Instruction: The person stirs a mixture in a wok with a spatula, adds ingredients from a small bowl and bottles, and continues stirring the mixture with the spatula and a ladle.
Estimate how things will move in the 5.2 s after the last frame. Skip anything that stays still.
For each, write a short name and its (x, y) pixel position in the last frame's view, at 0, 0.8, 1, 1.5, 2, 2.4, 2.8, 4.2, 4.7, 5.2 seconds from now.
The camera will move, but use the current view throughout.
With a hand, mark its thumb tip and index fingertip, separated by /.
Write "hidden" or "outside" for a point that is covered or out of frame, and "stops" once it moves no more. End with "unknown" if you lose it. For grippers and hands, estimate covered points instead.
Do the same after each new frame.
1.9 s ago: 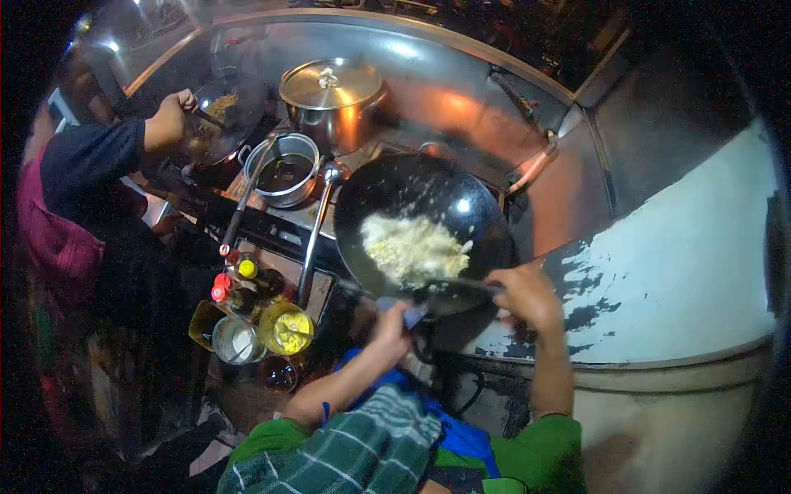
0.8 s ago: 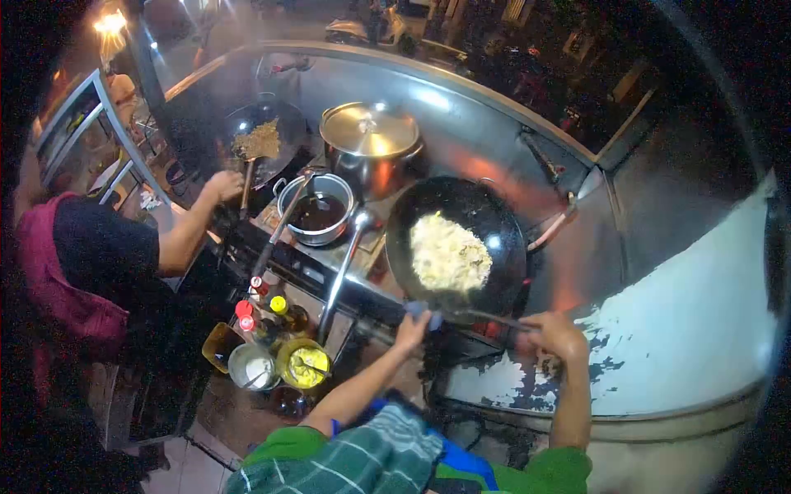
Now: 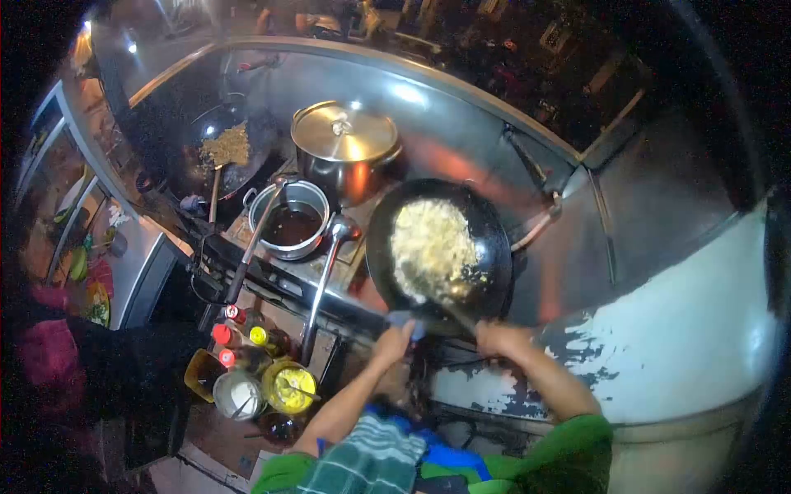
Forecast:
long metal spatula: (455, 311) (442, 311) (461, 265) (444, 304) (462, 290) (456, 266) (461, 270) (455, 276) (496, 299) (488, 269)
small blue-grey cloth: (407, 324) (407, 323) (407, 322) (407, 322) (407, 322) (407, 322) (408, 322) (361, 383) (367, 383) (410, 324)
left hand: (412, 321)/(403, 336) (410, 319)/(404, 336) (412, 320)/(404, 340) (411, 320)/(405, 338) (412, 319)/(407, 340) (413, 320)/(401, 336) (415, 320)/(404, 338) (360, 391)/(355, 378) (372, 389)/(367, 373) (409, 315)/(416, 330)
right hand: (480, 337)/(484, 333) (473, 313)/(477, 312) (487, 286)/(490, 286) (477, 316)/(478, 313) (481, 312)/(487, 315) (478, 296)/(480, 301) (479, 293)/(482, 294) (481, 288)/(481, 280) (525, 290)/(521, 284) (512, 276)/(513, 277)

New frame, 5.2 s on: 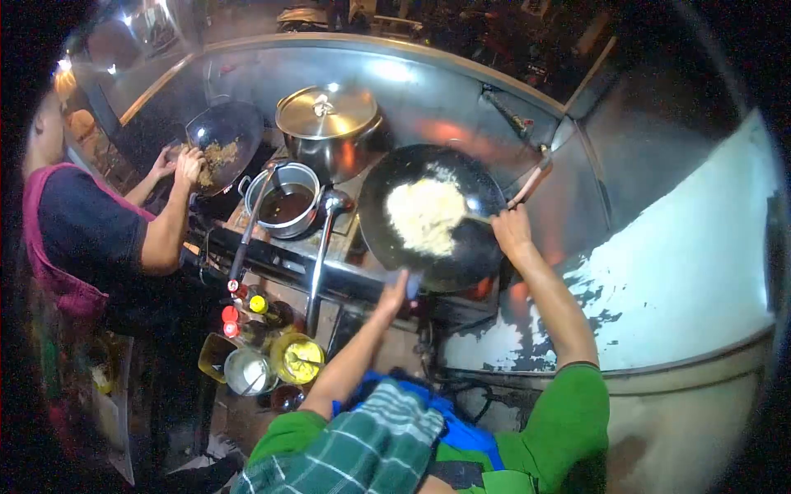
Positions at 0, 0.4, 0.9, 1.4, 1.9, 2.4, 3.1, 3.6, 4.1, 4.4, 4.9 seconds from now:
large black wok: (434, 219) (434, 221) (447, 236) (440, 230) (436, 232) (435, 221) (429, 246) (429, 244) (427, 249) (426, 247) (431, 210)
long metal spatula: (476, 220) (477, 271) (452, 262) (459, 250) (490, 262) (447, 259) (462, 285) (445, 273) (450, 265) (460, 268) (458, 274)
small blue-grey cloth: (405, 283) (367, 251) (465, 332) (398, 297) (418, 297) (407, 302) (410, 318) (409, 317) (411, 332) (412, 318) (411, 282)
left hand: (404, 273)/(413, 289) (368, 247)/(366, 245) (470, 331)/(471, 335) (395, 288)/(401, 308) (421, 287)/(417, 285) (406, 294)/(410, 312) (412, 306)/(419, 313) (414, 307)/(420, 312) (415, 325)/(423, 329) (413, 311)/(419, 315) (409, 263)/(410, 271)
right hand: (500, 225)/(502, 226) (525, 263)/(518, 249) (501, 260)/(488, 247) (490, 243)/(487, 237) (519, 244)/(515, 245) (472, 264)/(469, 259) (504, 291)/(489, 276) (483, 281)/(474, 269) (481, 289)/(482, 279) (492, 318)/(490, 306) (496, 288)/(498, 283)

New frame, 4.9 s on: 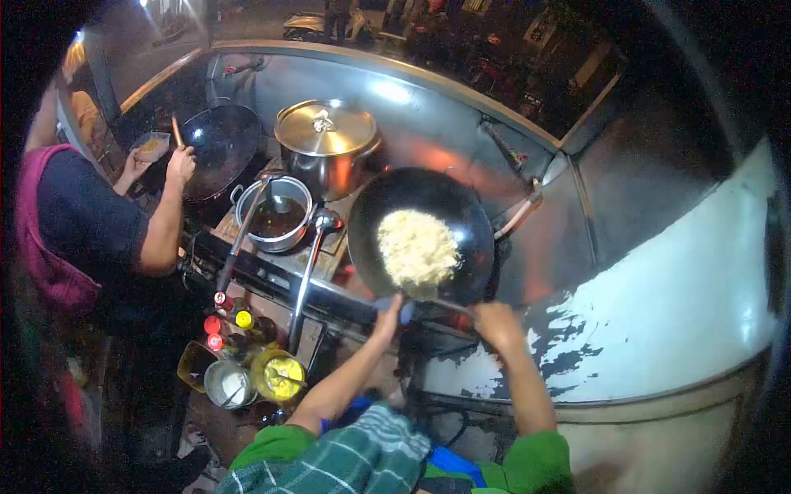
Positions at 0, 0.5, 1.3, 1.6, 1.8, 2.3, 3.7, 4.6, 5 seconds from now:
large black wok: (421, 238) (418, 238) (416, 235) (416, 235) (417, 236) (415, 237) (420, 237) (419, 267) (416, 276)
long metal spatula: (445, 304) (448, 274) (436, 268) (421, 291) (450, 257) (425, 301) (438, 277) (435, 283) (434, 298)
small blue-grey cloth: (397, 308) (397, 308) (397, 308) (397, 309) (395, 308) (393, 309) (396, 306) (392, 337) (395, 347)
left hand: (396, 290)/(397, 297) (402, 304)/(394, 323) (401, 305)/(400, 330) (400, 303)/(396, 319) (400, 312)/(396, 331) (402, 374)/(394, 370) (400, 305)/(398, 323) (398, 333)/(403, 338) (398, 346)/(400, 352)
right hand: (482, 320)/(483, 315) (460, 293)/(464, 293) (453, 282)/(458, 288) (444, 307)/(445, 293) (475, 280)/(478, 281) (453, 308)/(456, 302) (459, 306)/(463, 302) (479, 303)/(466, 285) (478, 314)/(469, 299)

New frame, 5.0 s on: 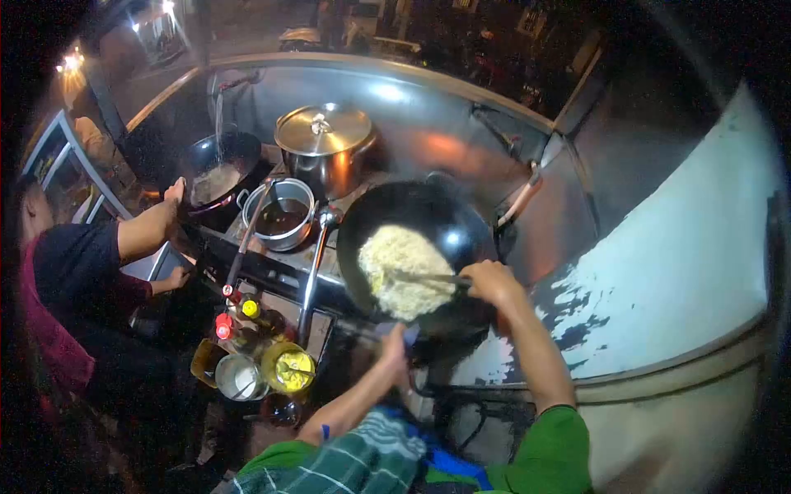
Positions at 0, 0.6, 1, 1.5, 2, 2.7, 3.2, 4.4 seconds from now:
large black wok: (417, 261) (406, 290) (407, 289) (405, 280) (419, 236) stops
long metal spatula: (433, 278) (473, 298) (469, 286) (455, 281) (443, 288) (480, 268) (484, 268) (437, 284)
small blue-grey cloth: (399, 332) (391, 379) (392, 382) (399, 364) (402, 299) (396, 303) stops
left hand: (402, 331)/(405, 337) (398, 360)/(405, 359) (396, 368)/(400, 369) (408, 355)/(415, 356) (407, 285)/(394, 297) (301, 407)/(307, 411) (226, 407)/(222, 404) (233, 411)/(215, 402)
right hand: (478, 292)/(468, 277) (522, 307)/(510, 297) (519, 303)/(510, 289) (483, 321)/(485, 299) (462, 335)/(464, 322) (509, 251)/(502, 250) (518, 278)/(508, 263) (258, 372)/(256, 370)

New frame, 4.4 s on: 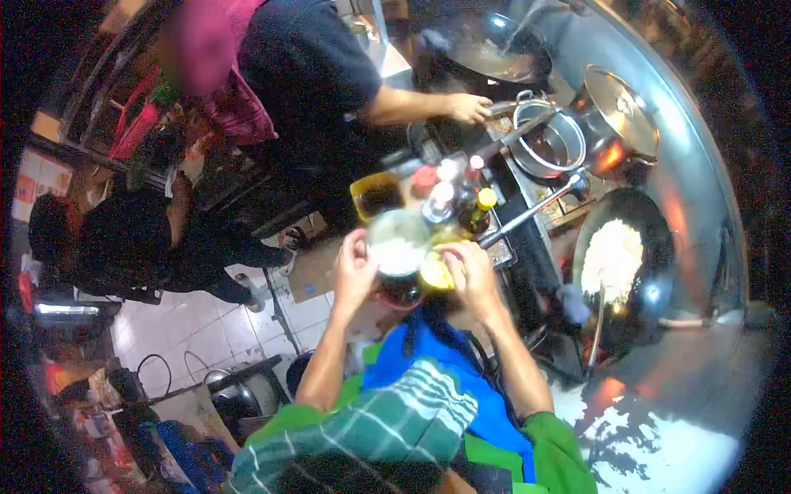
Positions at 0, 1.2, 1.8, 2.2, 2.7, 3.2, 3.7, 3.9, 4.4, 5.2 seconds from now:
long metal spatula: (599, 321) (599, 321) (599, 321) (599, 321) (599, 321) (606, 319) (609, 306) (626, 303) (623, 314) (624, 299)
round container of white seasoning: (398, 242) (540, 274) (553, 277) (566, 285) (565, 269) (545, 287) (394, 246) (384, 232) (392, 235) (402, 235)
small metal spoon: hidden (622, 329) (589, 307) (576, 303) (610, 291) (541, 308) (398, 265) (391, 249) (398, 253) (407, 246)
left hand: (375, 263)/(365, 241) (529, 285)/(526, 262) (541, 285)/(539, 261) (558, 295)/(559, 270) (555, 276)/(552, 253) (526, 291)/(528, 268) (368, 260)/(360, 239) (357, 240)/(352, 224) (368, 237)/(367, 224) (503, 290)/(501, 288)
right hand: (449, 262)/(448, 257) (644, 361)/(642, 355) (617, 329)/(611, 321) (594, 329)/(596, 322) (636, 328)/(630, 319) (610, 348)/(621, 341) (607, 349)/(612, 340) (624, 356)/(622, 351) (634, 346)/(639, 334) (628, 340)/(634, 330)

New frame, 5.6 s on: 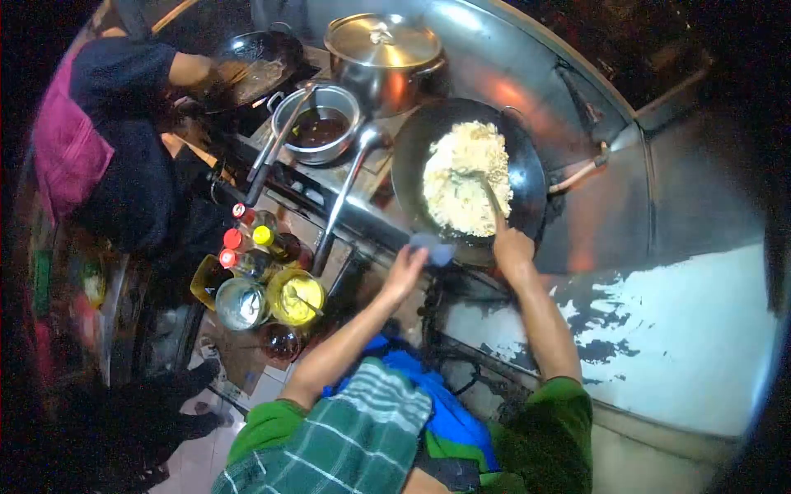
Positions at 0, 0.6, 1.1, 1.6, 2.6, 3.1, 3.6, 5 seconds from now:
large black wok: (468, 180) (471, 173) (455, 219) (457, 219) (462, 199) (476, 179) (471, 175) (469, 169)
long metal spatula: (491, 200) (487, 194) (502, 269) (504, 279) (485, 270) (507, 258) (514, 214) (487, 187)
small blue-grey cloth: (433, 248) (436, 244) (429, 292) (432, 297) (434, 268) (430, 242) (433, 244) (437, 242)
left hand: (418, 253)/(414, 251) (439, 239)/(435, 253) (438, 280)/(445, 286) (438, 289)/(444, 295) (438, 265)/(443, 269) (446, 247)/(449, 264) (430, 312)/(421, 307) (445, 240)/(428, 261)
right hand: (504, 243)/(506, 221) (491, 237)/(496, 215) (551, 274)/(544, 262) (532, 280)/(528, 266) (487, 328)/(479, 325) (545, 281)/(547, 265) (554, 233)/(546, 232) (502, 222)/(506, 223)

